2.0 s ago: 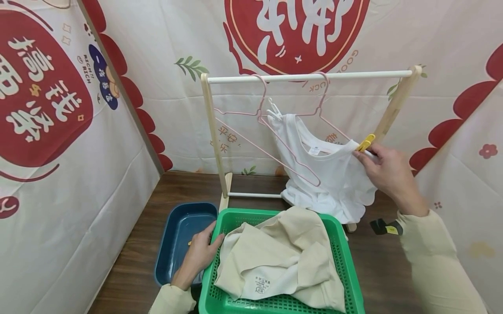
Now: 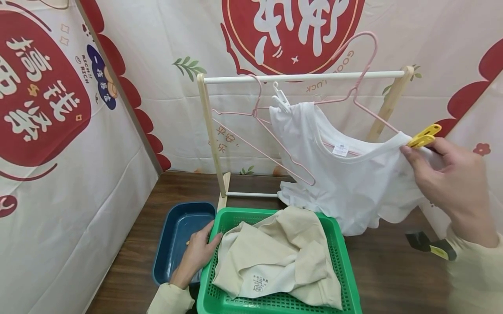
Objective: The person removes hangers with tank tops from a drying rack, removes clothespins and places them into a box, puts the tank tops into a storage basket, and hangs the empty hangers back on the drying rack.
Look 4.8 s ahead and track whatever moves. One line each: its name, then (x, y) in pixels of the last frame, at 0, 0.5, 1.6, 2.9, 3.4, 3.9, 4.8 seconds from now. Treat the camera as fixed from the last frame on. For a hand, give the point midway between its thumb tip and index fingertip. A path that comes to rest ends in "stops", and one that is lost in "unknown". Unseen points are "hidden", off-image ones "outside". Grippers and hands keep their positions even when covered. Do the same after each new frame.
pink wire hanger: (351, 101) (366, 96) (363, 99) hidden (343, 149) (349, 149) (354, 145)
white tank top: (346, 176) (347, 176) (335, 183) hidden (278, 223) (292, 222) (304, 218)
white clothespin with hook: (281, 98) (285, 89) (251, 97) hidden (194, 151) (232, 139) (260, 125)
yellow clothespin: (424, 136) (448, 136) (459, 146) hidden (416, 191) (410, 195) (405, 193)
left hand: (229, 226) (229, 227) (229, 226) (229, 232) (227, 234) (229, 225) (263, 234)
right hand: (419, 149) (434, 146) (432, 153) unknown

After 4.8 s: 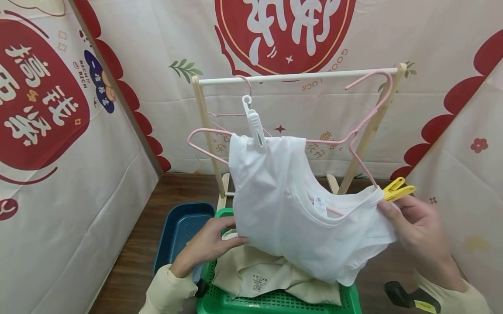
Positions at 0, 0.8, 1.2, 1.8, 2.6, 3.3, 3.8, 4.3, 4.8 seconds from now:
pink wire hanger: (347, 143) (364, 138) (364, 139) (353, 145) (341, 147) (331, 154) (318, 161) (308, 167) (311, 174)
white tank top: (299, 216) (308, 212) (308, 212) (305, 210) (300, 213) (291, 226) (278, 231) (274, 238) (285, 243)
white clothespin with hook: (255, 125) (281, 114) (281, 116) (270, 128) (262, 133) (253, 143) (242, 155) (237, 162) (248, 168)
yellow clothespin: (398, 190) (408, 190) (411, 189) (402, 191) (392, 191) (383, 194) (370, 198) (362, 201) (365, 204)
left hand: (259, 233) (254, 232) (248, 220) (245, 197) (241, 196) (233, 215) (214, 215) (215, 207) (236, 211)
right hand: (385, 203) (394, 201) (397, 201) (389, 202) (382, 202) (374, 207) (363, 210) stops

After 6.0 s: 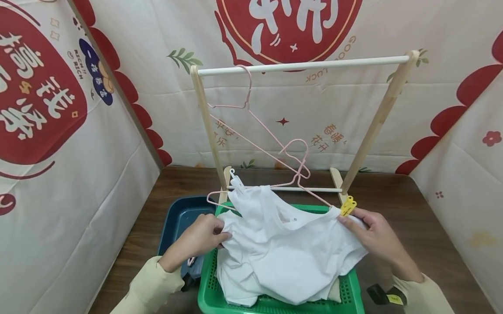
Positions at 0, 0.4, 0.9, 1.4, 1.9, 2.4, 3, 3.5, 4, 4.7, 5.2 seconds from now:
pink wire hanger: (296, 184) (286, 190) (278, 194) (279, 194) (277, 194) (278, 194) stops
white tank top: (287, 249) (282, 254) stops
white clothespin with hook: (237, 183) (232, 196) (230, 207) stops
yellow clothespin: (348, 207) (335, 210) (325, 209) (323, 211) stops
left hand: (238, 239) (234, 242) (230, 236) (226, 225) (232, 202) (238, 198) (240, 201) (239, 200) (238, 203) stops
right hand: (348, 216) (337, 224) (330, 225) (329, 223) (329, 224) (329, 224) (329, 224) (329, 224) (330, 223) (334, 225) (334, 227)

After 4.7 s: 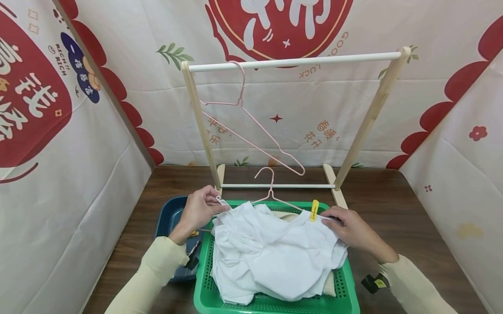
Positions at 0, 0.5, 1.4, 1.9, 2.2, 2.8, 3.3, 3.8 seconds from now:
white clothespin with hook: (224, 204) (223, 204) (197, 206) (177, 217) (178, 226) (184, 234) (186, 238) (193, 239)
left hand: (232, 204) (231, 205) (202, 203) (183, 214) (185, 222) (190, 228) stops

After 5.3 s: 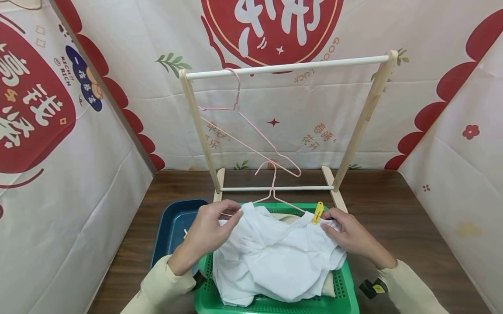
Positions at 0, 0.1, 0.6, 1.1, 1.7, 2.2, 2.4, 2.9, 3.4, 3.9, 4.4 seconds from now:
yellow clothespin: (318, 213) (318, 213) (318, 213) (318, 213) (318, 213) (318, 213) (318, 213) (320, 216) (320, 219) (322, 221) (323, 222)
left hand: (250, 212) (257, 212) (295, 210) (313, 206) (323, 205) (329, 208) (330, 209) (333, 222) stops

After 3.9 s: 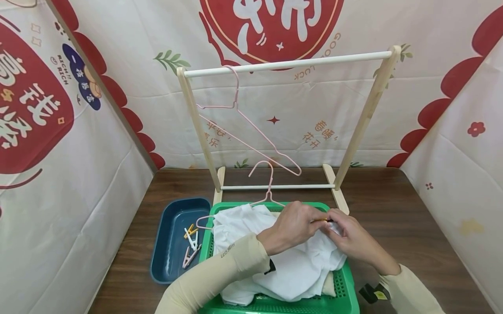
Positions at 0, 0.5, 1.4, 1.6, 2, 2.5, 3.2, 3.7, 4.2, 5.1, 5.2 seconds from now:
yellow clothespin: (323, 221) (323, 222) (313, 212) (310, 212) (299, 209) (285, 205) (264, 202) (251, 203) (231, 205) (204, 213) (200, 214)
left hand: (338, 221) (336, 219) (329, 212) (326, 212) (315, 210) (300, 207) (280, 204) (267, 206) (246, 206) (215, 209) (210, 210)
right hand: (329, 227) (328, 226) (328, 225) (327, 225) (326, 224) (325, 223) (326, 223) (325, 224) (325, 224) (324, 219) (324, 218)

